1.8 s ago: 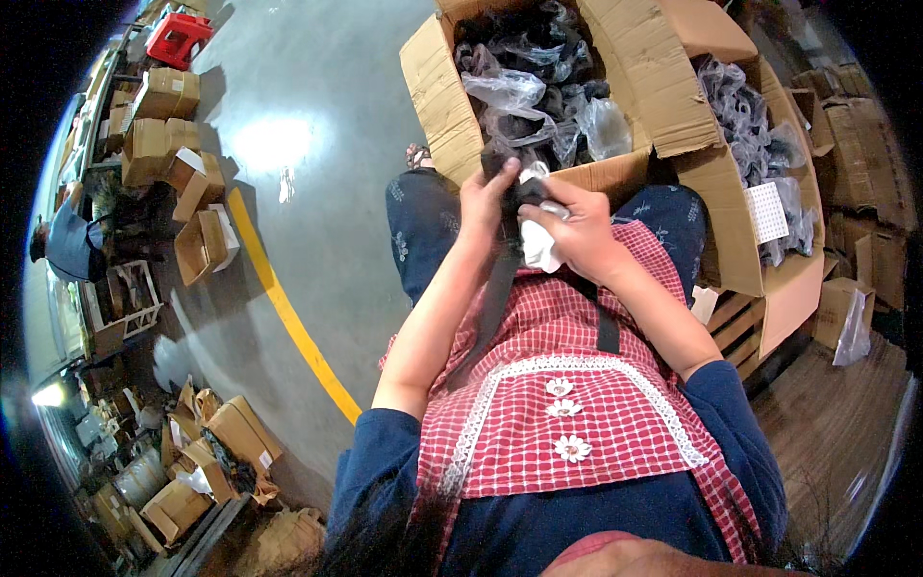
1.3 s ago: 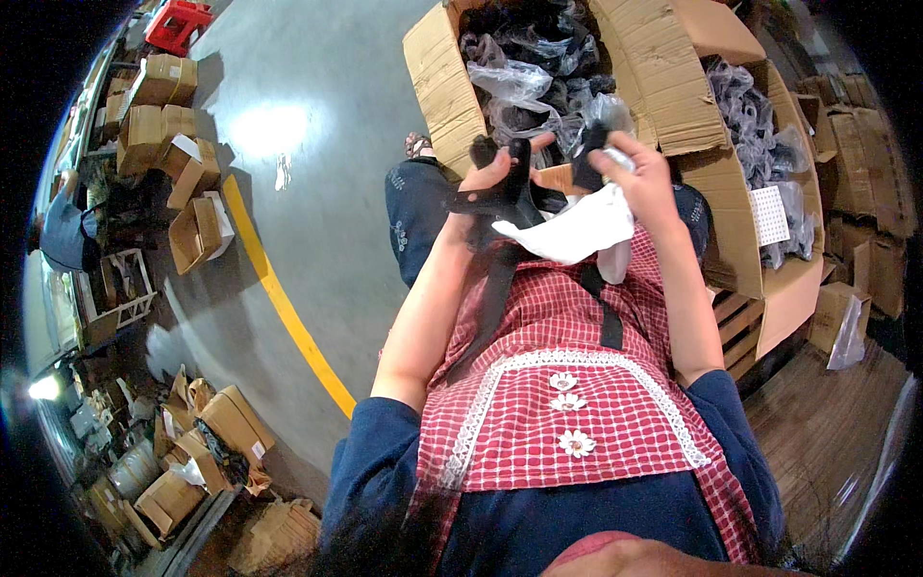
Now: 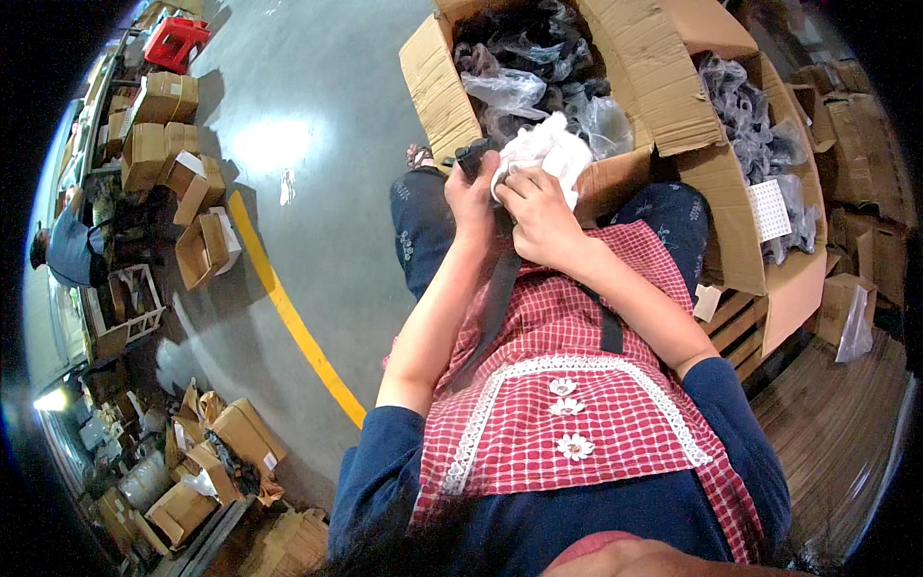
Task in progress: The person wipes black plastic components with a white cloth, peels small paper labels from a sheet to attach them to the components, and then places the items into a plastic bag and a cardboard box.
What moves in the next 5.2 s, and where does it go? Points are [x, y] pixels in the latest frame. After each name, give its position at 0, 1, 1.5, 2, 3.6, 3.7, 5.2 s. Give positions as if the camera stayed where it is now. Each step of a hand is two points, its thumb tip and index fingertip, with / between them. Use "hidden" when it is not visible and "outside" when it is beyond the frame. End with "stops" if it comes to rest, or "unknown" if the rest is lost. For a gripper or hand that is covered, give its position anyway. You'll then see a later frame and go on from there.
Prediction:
white cloth: [548, 154] [510, 157] [534, 165] [523, 167] [578, 248] [578, 248] hidden
bunch of black plastic components: [482, 166] [465, 162] [485, 171] [493, 179] [533, 253] [533, 254] [518, 213]
left hand: [491, 155]/[489, 155] [482, 154]/[479, 153] [495, 162]/[496, 166] [494, 157]/[505, 164] [537, 201]/[548, 225] [538, 203]/[549, 227] [496, 163]/[515, 196]
right hand: [519, 214]/[497, 192] [531, 209]/[509, 188] [516, 214]/[501, 199] [533, 181]/[528, 159] [539, 300]/[532, 258] [541, 298]/[533, 256] [566, 213]/[555, 194]

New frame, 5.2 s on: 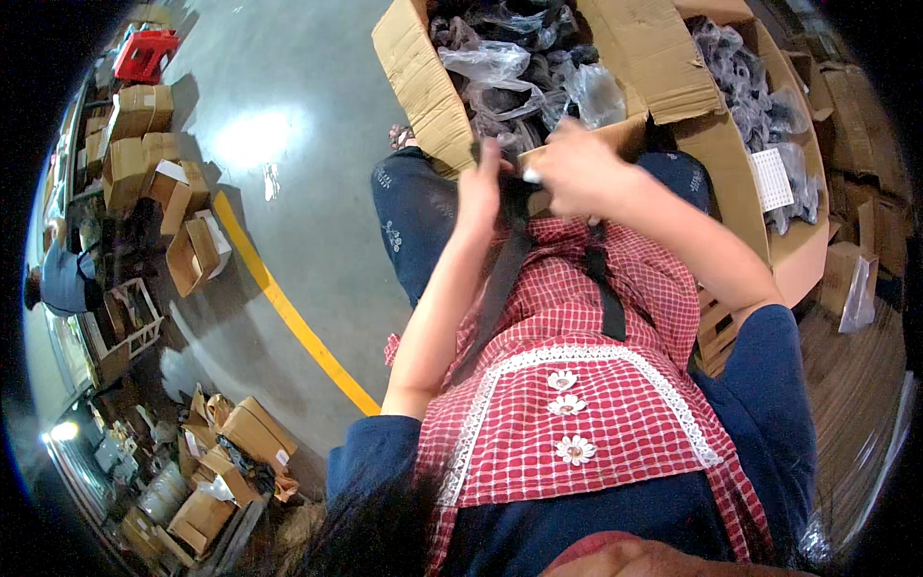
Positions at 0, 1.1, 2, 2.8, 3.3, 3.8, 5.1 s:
bunch of black plastic components: [509, 188] [476, 163] [519, 162] [515, 178] [491, 172] [531, 186] [533, 178]
left hand: [482, 136]/[505, 170] [436, 129]/[466, 140] [477, 132]/[517, 120] [534, 194]/[544, 172] [504, 169]/[513, 153] [523, 165]/[529, 153] [497, 157]/[524, 163]
right hand: [561, 186]/[548, 166] [633, 2]/outside [555, 153]/[560, 140] [567, 154]/[562, 141] [594, 139]/[601, 141] [542, 176]/[540, 162] [546, 205]/[548, 183]

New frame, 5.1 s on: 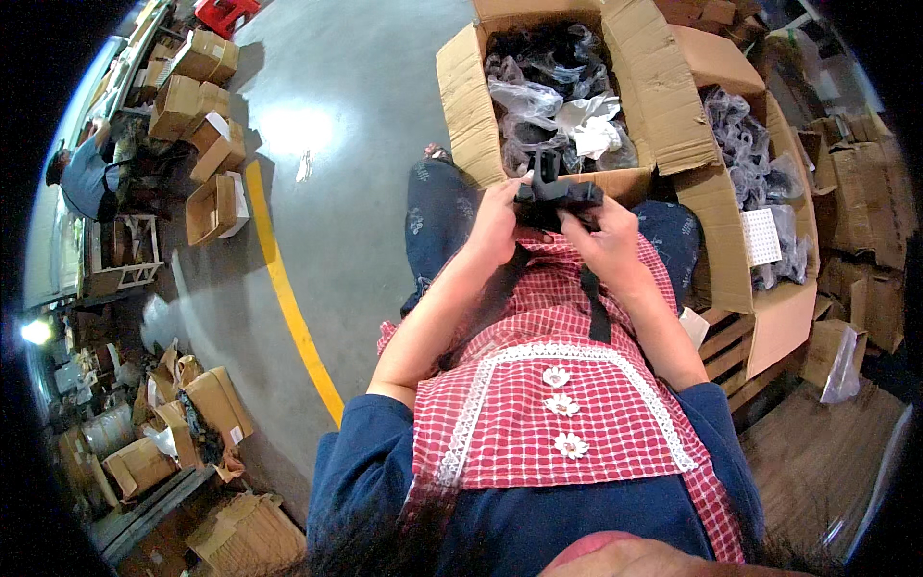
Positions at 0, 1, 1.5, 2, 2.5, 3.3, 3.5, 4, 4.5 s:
bunch of black plastic components: [552, 196] [576, 199] [582, 180] [622, 218] [606, 244] [565, 210] [560, 202] [558, 181] [547, 180]
white label sheet with yellow backing: [760, 237] [760, 237] [760, 237] [760, 237] [760, 237] [760, 237] [761, 243] [673, 261] [610, 271]
left hand: [526, 175]/[547, 185] [535, 166]/[549, 176] [569, 186]/[556, 151] [568, 206]/[570, 200] [594, 287]/[604, 265] [569, 235]/[565, 250] [569, 228]/[570, 238] [581, 214]/[587, 215] [564, 217]/[561, 216]
right hand: [560, 217]/[565, 199] [575, 218]/[586, 191] [564, 217]/[580, 172] [633, 235]/[612, 188] [614, 276]/[591, 204] [735, 222]/[742, 213] [763, 248]/[779, 252] [665, 241]/[664, 225] [605, 249]/[610, 237]

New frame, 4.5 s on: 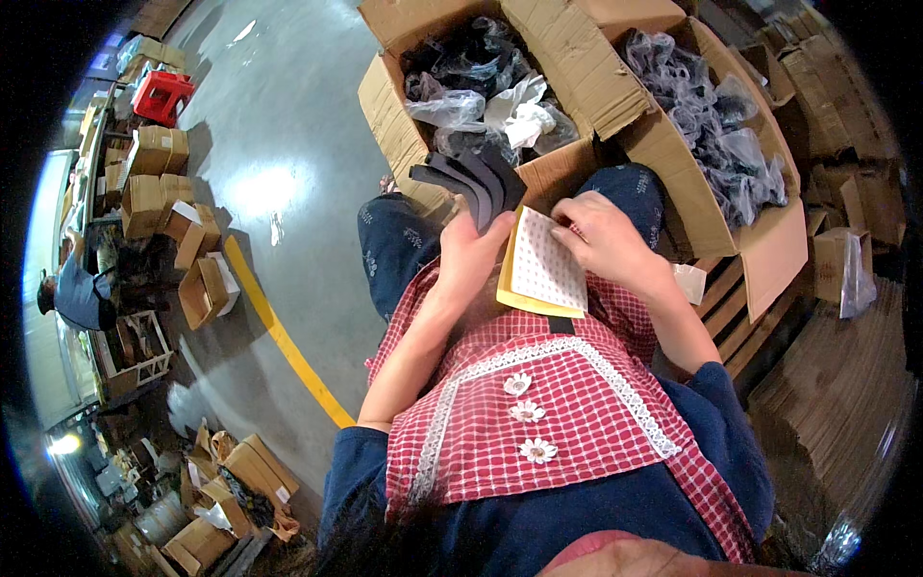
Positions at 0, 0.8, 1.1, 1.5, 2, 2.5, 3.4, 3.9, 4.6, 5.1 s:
bunch of black plastic components: [479, 183] [488, 190] [491, 189] [507, 199] [514, 199] [517, 199] stops
white label sheet with yellow backing: [545, 264] [550, 282] [553, 282] [554, 287] [552, 287] [573, 282] [575, 283] [577, 288] [579, 283] [576, 292]
left hand: [506, 215]/[506, 214] [517, 225]/[506, 220] [518, 226]/[511, 213] [529, 234]/[514, 223] [531, 238]/[529, 232] [534, 239]/[533, 239] [538, 240]/[537, 241] [540, 240]/[537, 232] [541, 242]/[539, 238] [545, 239]/[542, 238]
right hand: [559, 234]/[562, 220] [548, 232]/[551, 216] [548, 232]/[550, 220] [557, 245]/[549, 229] [558, 257]/[549, 237] [554, 212]/[558, 206] [558, 201]/[560, 187] [540, 216]/[523, 197] [535, 199]/[541, 160] [562, 238]/[565, 228]

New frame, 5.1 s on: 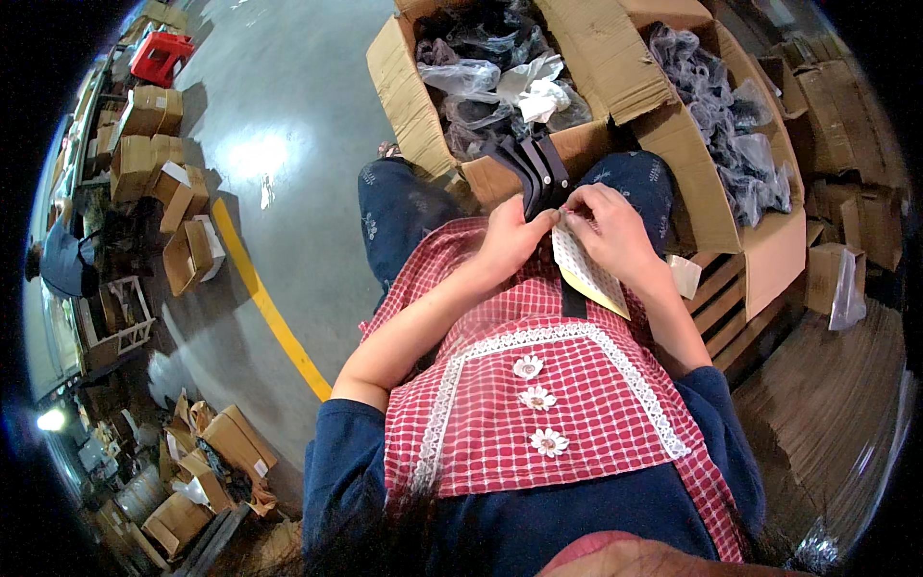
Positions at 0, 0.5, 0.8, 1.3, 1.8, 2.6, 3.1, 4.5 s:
bunch of black plastic components: [535, 172] [534, 173] [547, 175] [549, 177] [546, 180] [546, 181] [544, 188] [538, 171]
right hand: [575, 214]/[578, 204] [574, 216]/[577, 207] [568, 159]/[572, 144] [559, 143]/[563, 133] [563, 172]/[560, 159] [559, 166]/[556, 152] [556, 179]/[533, 165] [589, 226]/[573, 189]

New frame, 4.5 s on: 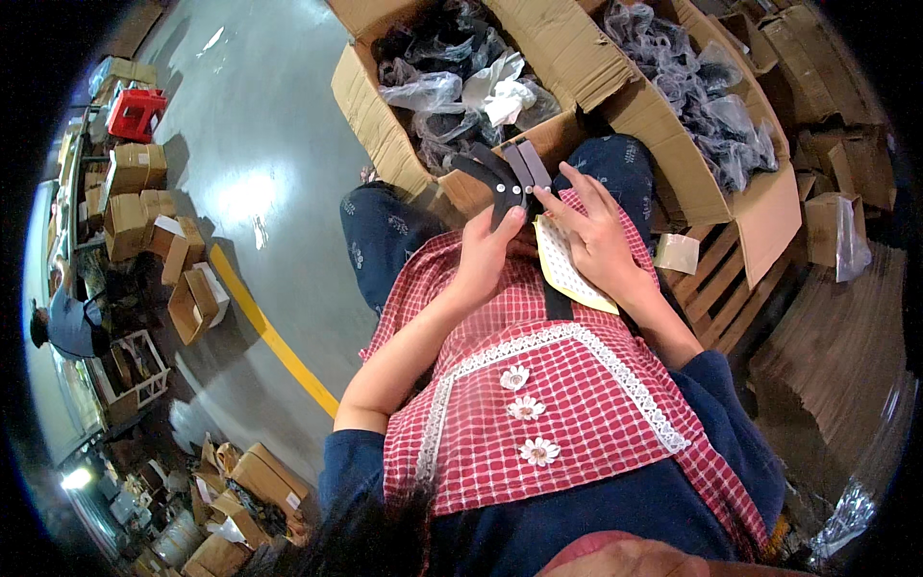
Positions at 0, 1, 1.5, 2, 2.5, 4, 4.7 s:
bunch of black plastic components: [505, 176] [492, 151] [548, 227] [539, 184] [516, 200] [490, 181] [481, 195]
white label sheet with yellow backing: [568, 268] [548, 82] stops
left hand: [519, 208]/[531, 206] [494, 218]/[476, 174] [512, 185]/[551, 209] [479, 171]/[495, 152] [513, 196]/[505, 171] [466, 172]/[472, 152] [470, 173]/[486, 164]
right hand: [566, 222]/[542, 189] [485, 158]/[500, 116] [557, 224]/[546, 186] [581, 161]/[574, 154] [553, 179]/[554, 175] [556, 173]/[546, 160] [568, 222]/[546, 211]

